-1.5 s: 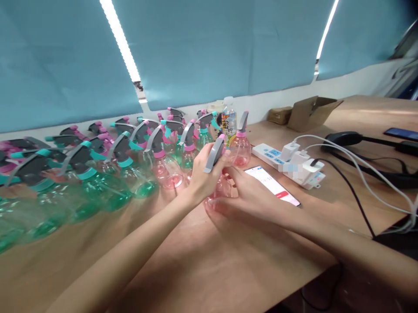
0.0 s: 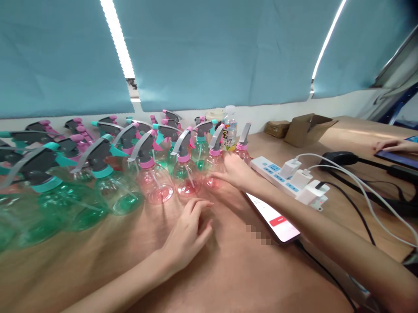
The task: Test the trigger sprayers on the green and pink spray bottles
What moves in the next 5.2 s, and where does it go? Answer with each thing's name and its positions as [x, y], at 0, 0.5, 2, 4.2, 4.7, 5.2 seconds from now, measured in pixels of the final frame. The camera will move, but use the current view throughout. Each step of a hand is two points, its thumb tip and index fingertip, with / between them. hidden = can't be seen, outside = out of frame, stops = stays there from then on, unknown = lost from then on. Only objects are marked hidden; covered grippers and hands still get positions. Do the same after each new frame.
pink spray bottle with grey trigger: [242, 154] [240, 159] [111, 284] [92, 269] stops
left hand: [207, 222]/[214, 209] [218, 209]/[220, 200] [133, 242]/[133, 204] [102, 244]/[130, 215] [106, 247]/[118, 231] [107, 248]/[138, 207]
right hand: [211, 174]/[216, 160] [241, 154]/[250, 152] [94, 291]/[119, 262] [172, 260]/[171, 228] unknown

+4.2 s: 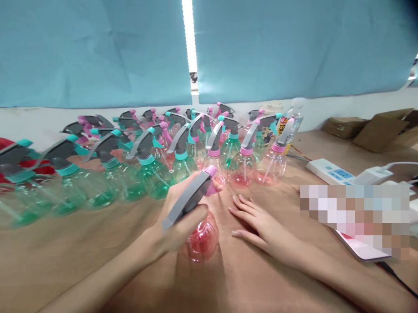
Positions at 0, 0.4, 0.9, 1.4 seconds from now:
left hand: [205, 206]/[220, 189] [208, 209]/[214, 199] [209, 210]/[228, 183] [213, 207]/[227, 184]

